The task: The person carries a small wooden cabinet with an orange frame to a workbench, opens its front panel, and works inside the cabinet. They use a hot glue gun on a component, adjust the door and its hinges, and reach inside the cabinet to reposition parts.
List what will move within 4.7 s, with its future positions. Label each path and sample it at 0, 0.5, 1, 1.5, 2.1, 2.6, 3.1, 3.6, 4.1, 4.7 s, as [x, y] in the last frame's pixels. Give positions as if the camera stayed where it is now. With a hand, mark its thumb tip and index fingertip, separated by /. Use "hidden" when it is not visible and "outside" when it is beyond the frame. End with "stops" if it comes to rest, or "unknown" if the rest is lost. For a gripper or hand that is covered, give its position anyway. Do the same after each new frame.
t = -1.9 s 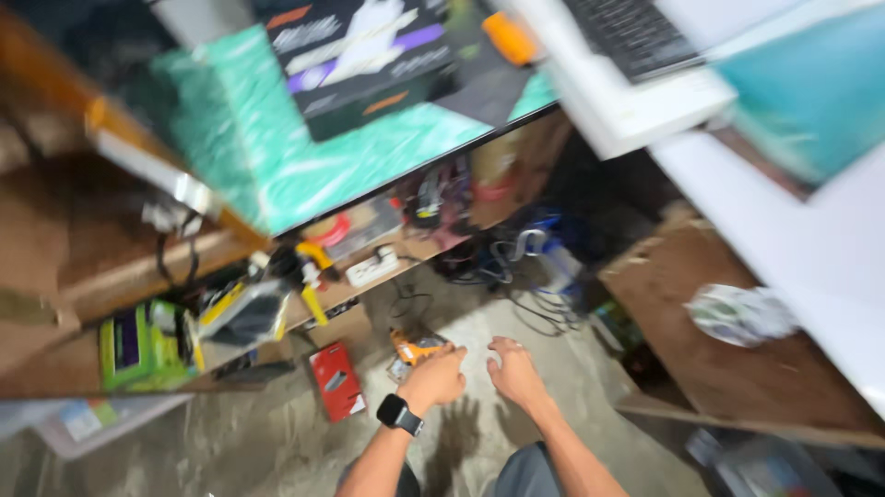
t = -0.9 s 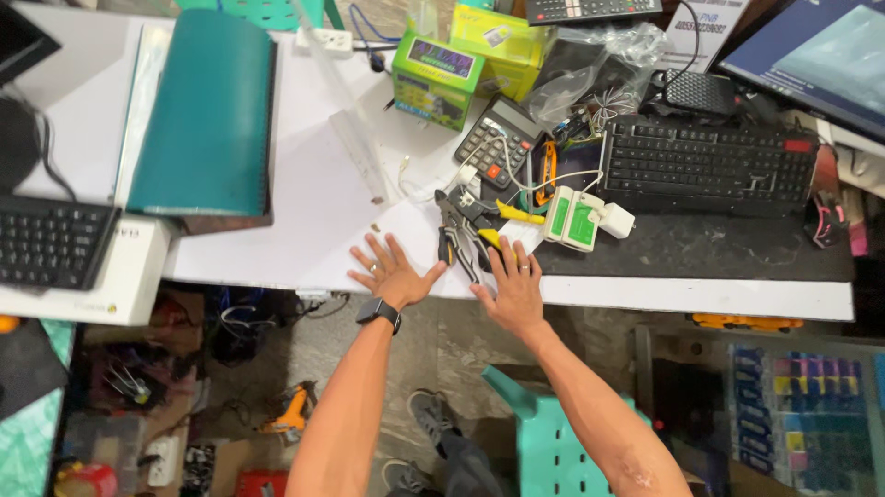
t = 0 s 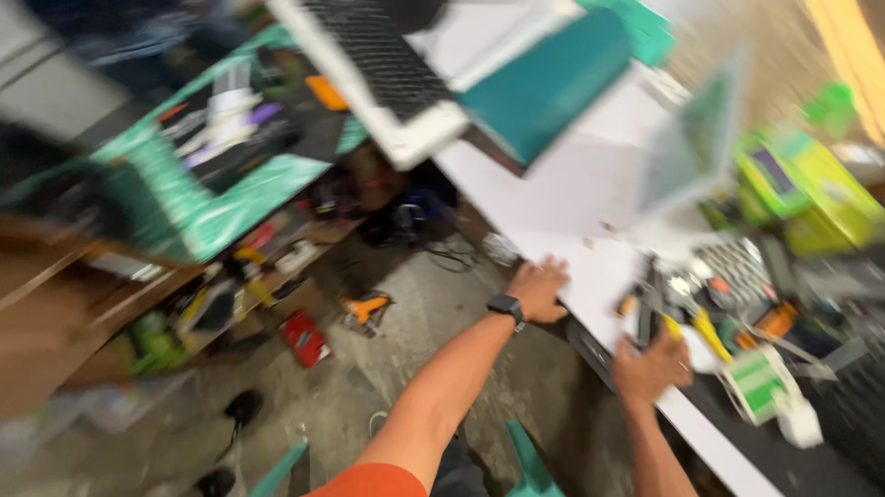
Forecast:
small wooden cabinet with orange frame: [69, 290] [69, 290] [69, 290] [69, 290] outside outside outside [15, 172] [33, 175] outside
left hand: [573, 315]/[573, 273] [394, 325]/[390, 309] [251, 421]/[243, 408] outside outside outside outside outside outside outside
right hand: [625, 335]/[669, 322] [491, 307]/[491, 290] [309, 372]/[299, 356] [90, 274]/[33, 243] [30, 185]/outside [21, 183]/outside outside outside [18, 233]/outside outside

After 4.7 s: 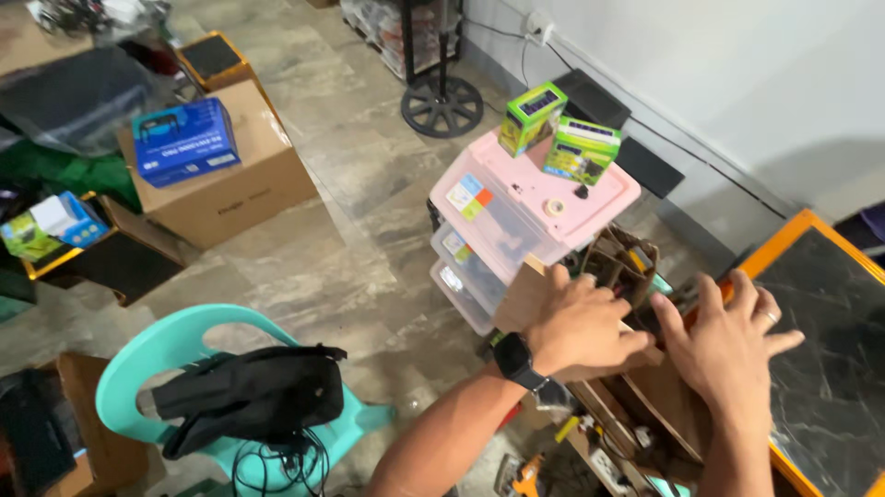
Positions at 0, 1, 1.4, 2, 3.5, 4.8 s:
small wooden cabinet with orange frame: [795, 366] [796, 367] [794, 382] [767, 363] [647, 479] [647, 479]
hinged plywood cabinet door: [546, 315] [556, 330] [571, 376] [611, 430] [546, 382] [560, 360]
left hand: [642, 342]/[612, 322] [655, 355]/[618, 326] [615, 391]/[620, 339] [565, 483]/[622, 470] [558, 337]/[585, 327] [540, 305]/[599, 283]
right hand: [658, 303]/[703, 282] [679, 318]/[711, 293] [681, 317]/[724, 293] [671, 317]/[727, 300] outside outside

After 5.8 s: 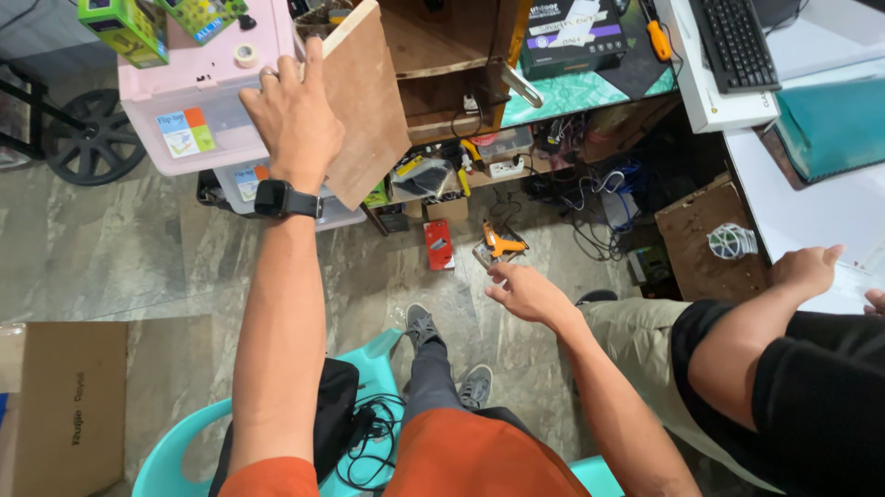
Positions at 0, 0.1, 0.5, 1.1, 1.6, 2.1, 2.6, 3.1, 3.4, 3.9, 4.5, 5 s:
small wooden cabinet with orange frame: [445, 62] [445, 62] [445, 62] [445, 62] outside outside outside outside outside outside outside outside
hinged plywood cabinet door: [359, 108] [359, 106] [357, 104] [354, 99] [306, 43] [262, 32] [262, 32] [262, 32] outside outside stops
left hand: [318, 105]/[311, 36] [317, 106]/[312, 37] [308, 103]/[311, 39] [324, 99]/[310, 37] [332, 62]/[346, 2] [403, 23]/outside [432, 16]/outside [441, 7]/outside outside outside outside outside
right hand: [489, 289]/[493, 274] [487, 289]/[491, 274] [482, 291]/[486, 276] [470, 250]/[474, 245] [430, 85]/[432, 77] [422, 93]/[426, 81] [430, 84]/[434, 50] [454, 104]/[456, 77] [465, 119]/[448, 102] [429, 80]/[416, 60] outside [385, 5]/outside

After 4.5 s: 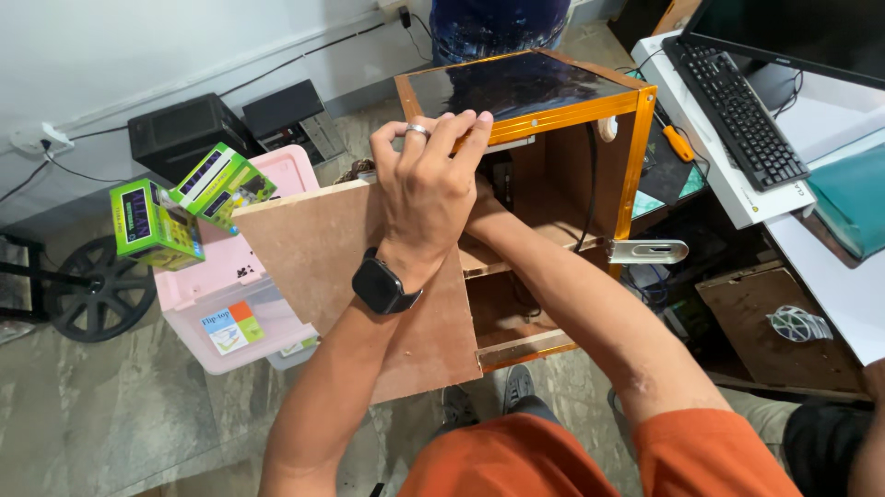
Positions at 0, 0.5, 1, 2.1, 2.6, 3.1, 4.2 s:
small wooden cabinet with orange frame: [532, 214] [531, 208] [540, 204] [518, 214] [501, 209] [491, 208] [507, 207]
left hand: [466, 143]/[481, 116] [461, 144]/[476, 121] [460, 144]/[475, 121] [491, 153]/[498, 137] [504, 147]/[502, 141] [488, 143]/[481, 145] [488, 129]/[486, 127]
right hand: [431, 151]/[431, 129] [420, 173]/[416, 151] [411, 168]/[402, 146] [506, 167]/[501, 160] [494, 157]/[490, 147] [487, 157]/[484, 143] [493, 195]/[486, 165]

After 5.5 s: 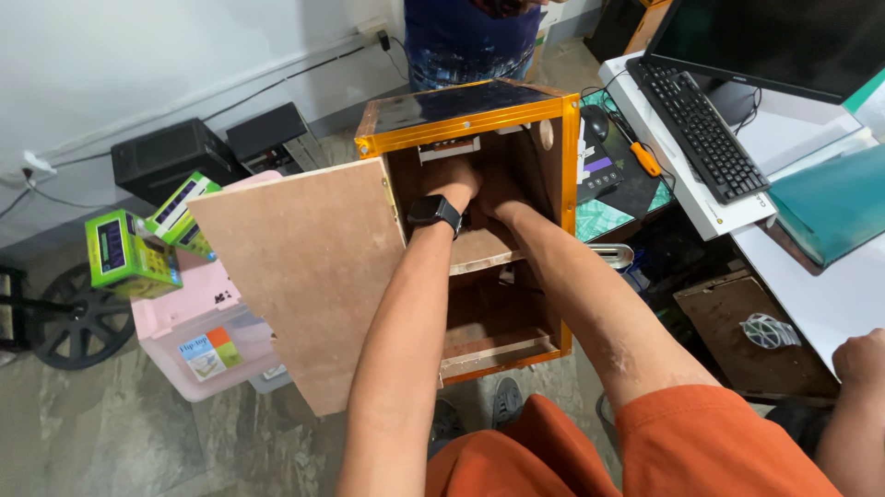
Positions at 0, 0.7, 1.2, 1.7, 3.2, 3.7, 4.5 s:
left hand: [476, 174]/[464, 171] [475, 167]/[469, 157] [473, 166]/[466, 151] [471, 172]/[464, 159] [473, 169]/[467, 151] stops
right hand: [468, 193]/[463, 177] [470, 192]/[470, 176] [469, 183]/[462, 162] [456, 179]/[459, 156] [470, 184]/[467, 168] [475, 183]/[475, 167] [476, 187]/[475, 174]

